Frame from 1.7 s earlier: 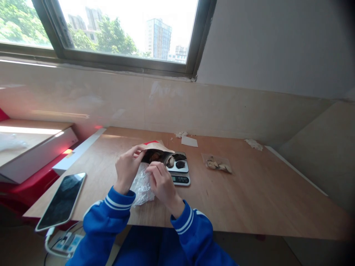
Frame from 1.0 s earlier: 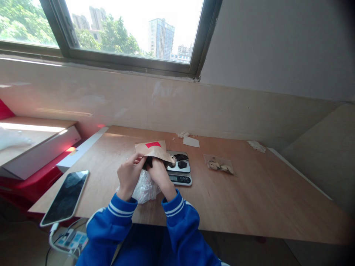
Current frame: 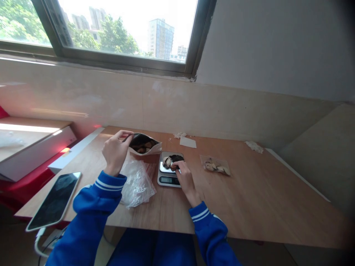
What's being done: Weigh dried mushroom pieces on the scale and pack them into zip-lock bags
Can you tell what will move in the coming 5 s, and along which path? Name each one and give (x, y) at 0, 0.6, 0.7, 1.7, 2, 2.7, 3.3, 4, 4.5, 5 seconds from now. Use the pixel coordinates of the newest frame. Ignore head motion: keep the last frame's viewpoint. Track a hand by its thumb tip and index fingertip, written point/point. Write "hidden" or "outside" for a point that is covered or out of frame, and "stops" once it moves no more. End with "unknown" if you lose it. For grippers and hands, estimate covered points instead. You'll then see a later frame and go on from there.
brown kraft paper pouch: (145, 147) (143, 137) (144, 135) stops
clear zip-lock bag with red seal: (138, 182) (138, 182) (138, 182) (143, 175) (143, 175) (152, 165) (152, 168) (147, 170) stops
brown dried mushroom pieces: (174, 166) (174, 167) (173, 167) (172, 165) (172, 165) (178, 165) (182, 157) (151, 174) (146, 174) (147, 173)
pale dried mushroom piece: (168, 162) (168, 162) (168, 162) (168, 162) (168, 162) (168, 162) (168, 162) (156, 165) (148, 167) (149, 167)
left hand: (133, 135)/(131, 134) (130, 138)/(120, 125) (130, 141)/(122, 129) (150, 177)/(149, 183) (131, 169)/(132, 178) (141, 159)/(145, 164) (145, 161)/(148, 166) (136, 163)/(143, 161) (137, 164)/(144, 163) (136, 166)/(143, 163)
right hand: (179, 168)/(173, 166) (177, 172)/(171, 164) (176, 171)/(172, 164) (161, 180)/(160, 179) (162, 180)/(163, 186) (176, 165)/(177, 162) (176, 154)/(177, 154) (161, 161)/(160, 157) (155, 152)/(154, 147) (175, 157)/(173, 155)

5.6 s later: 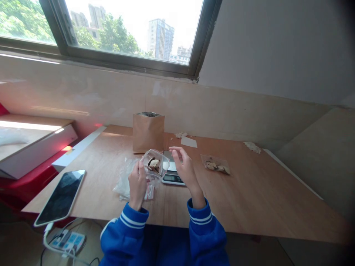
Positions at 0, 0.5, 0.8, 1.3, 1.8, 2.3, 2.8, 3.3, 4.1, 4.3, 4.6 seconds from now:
clear zip-lock bag with red seal: (154, 166) (159, 166) (169, 176) (169, 180) (180, 181) (173, 185) (176, 182) (179, 188) (179, 187) (178, 187) (176, 187)
brown dried mushroom pieces: (154, 169) (159, 172) (172, 183) (171, 186) (185, 187) (177, 193) (178, 188) (183, 193) (184, 195) (181, 191) (181, 190)
pale dried mushroom piece: (155, 163) (156, 163) (164, 173) (161, 180) (175, 182) (162, 188) (165, 183) (168, 187) (171, 190) (168, 187) (166, 187)
left hand: (142, 162)/(146, 158) (147, 166)/(152, 169) (155, 166)/(156, 162) (152, 165)/(155, 171) (160, 173)/(164, 170) (153, 169)/(156, 167) (156, 172)/(157, 171) (159, 174)/(160, 175) (166, 178)/(166, 177) (162, 176)/(162, 177) (161, 176)/(162, 178)
right hand: (173, 151)/(169, 150) (169, 168)/(164, 161) (189, 173)/(176, 169) (185, 181)/(178, 178) (196, 179)/(189, 176) (196, 179)/(191, 176) (201, 178)/(196, 176) (206, 180)/(201, 180) (197, 178)/(193, 178) (199, 177)/(195, 177) (196, 177)/(190, 178)

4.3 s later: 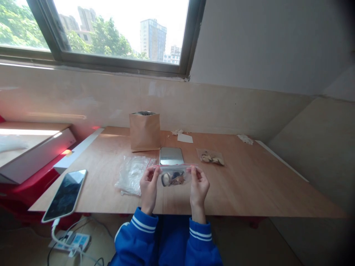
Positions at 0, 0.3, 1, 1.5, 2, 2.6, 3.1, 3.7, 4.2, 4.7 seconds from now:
clear zip-lock bag with red seal: (174, 177) (173, 177) (172, 178) (171, 180) (170, 181) (172, 182) (172, 181) (170, 182) stops
pale dried mushroom piece: (166, 179) (165, 179) (163, 181) (162, 184) (161, 184) hidden hidden hidden hidden hidden
left hand: (159, 168)/(160, 169) (158, 168)/(159, 170) (159, 170)/(159, 170) (161, 171)/(162, 172) (160, 171)/(162, 171) (166, 174)/(167, 174) (168, 175)/(168, 175) (166, 174)/(166, 174) (168, 173)/(168, 173) (164, 171)/(164, 174)
right hand: (193, 167)/(190, 168) (190, 167)/(186, 169) (188, 168)/(182, 171) (184, 168)/(179, 169) (182, 170)/(180, 172) (179, 170)/(177, 173) (178, 171)/(176, 173) (172, 174)/(171, 175) stops

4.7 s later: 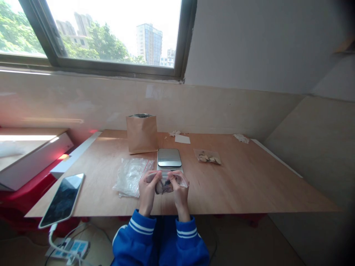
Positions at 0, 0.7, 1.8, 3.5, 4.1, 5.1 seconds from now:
brown kraft paper pouch: (142, 134) (142, 134) (142, 134) (144, 151) (146, 151) (152, 149)
clear zip-lock bag with red seal: (165, 183) (161, 183) (212, 164) stops
brown dried mushroom pieces: hidden (166, 189) hidden (213, 165) stops
pale dried mushroom piece: hidden (151, 188) (206, 164) stops
left hand: (161, 172)/(161, 175) (146, 169)/(153, 174) (137, 128)/(132, 119) (139, 154)/(142, 151) (141, 151)/(143, 149) (141, 146)/(143, 146)
right hand: (169, 172)/(168, 177) (181, 168)/(167, 178) (207, 163)/(213, 158) unknown

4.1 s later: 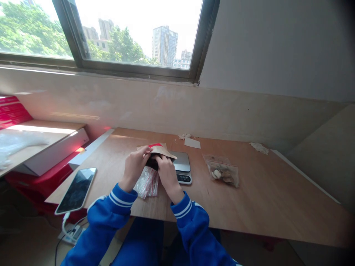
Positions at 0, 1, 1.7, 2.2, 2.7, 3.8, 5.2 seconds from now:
brown kraft paper pouch: (156, 153) (161, 152) (153, 146) (154, 148) stops
handful of brown dried mushroom pieces: hidden (172, 158) (179, 160) (177, 160) (178, 161) (177, 158) (177, 158)
left hand: (151, 153)/(153, 151) (152, 148)/(153, 147) (145, 138)/(145, 139) (145, 141)/(146, 141) (145, 141)/(146, 141) (147, 153)/(149, 150) (146, 151)/(148, 148)
right hand: (160, 162)/(152, 157) (177, 163)/(169, 157) (183, 161)/(177, 155) (186, 162)/(184, 150) (185, 154)/(180, 153) (147, 152)/(145, 150) (174, 149)/(172, 145)

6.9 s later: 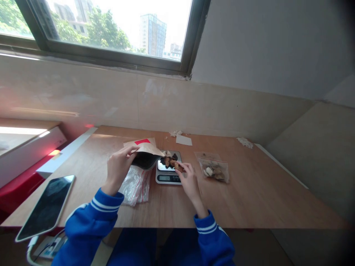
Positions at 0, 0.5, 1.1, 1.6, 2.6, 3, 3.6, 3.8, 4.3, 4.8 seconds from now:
brown kraft paper pouch: (144, 152) (144, 152) (143, 151) (143, 152) (140, 142) (140, 134) stops
clear zip-lock bag with red seal: (136, 185) (136, 185) (136, 185) (136, 185) (136, 185) (136, 185) (136, 185) (136, 185) (136, 173) (145, 175)
left hand: (136, 152)/(139, 149) (135, 153)/(138, 150) (137, 157)/(140, 152) (136, 158)/(140, 153) (132, 130)/(132, 129) (131, 123)/(126, 115) (142, 181)/(138, 185) (142, 182)/(138, 187) (139, 181)/(137, 188) (138, 187)/(139, 192)
right hand: (178, 169)/(177, 162) (177, 167)/(173, 165) (145, 168)/(139, 158) (142, 163)/(136, 157) (171, 166)/(165, 166) (168, 174)/(163, 165) (193, 193)/(186, 192) (193, 194)/(185, 193) (184, 161)/(179, 160) (157, 180)/(153, 186)

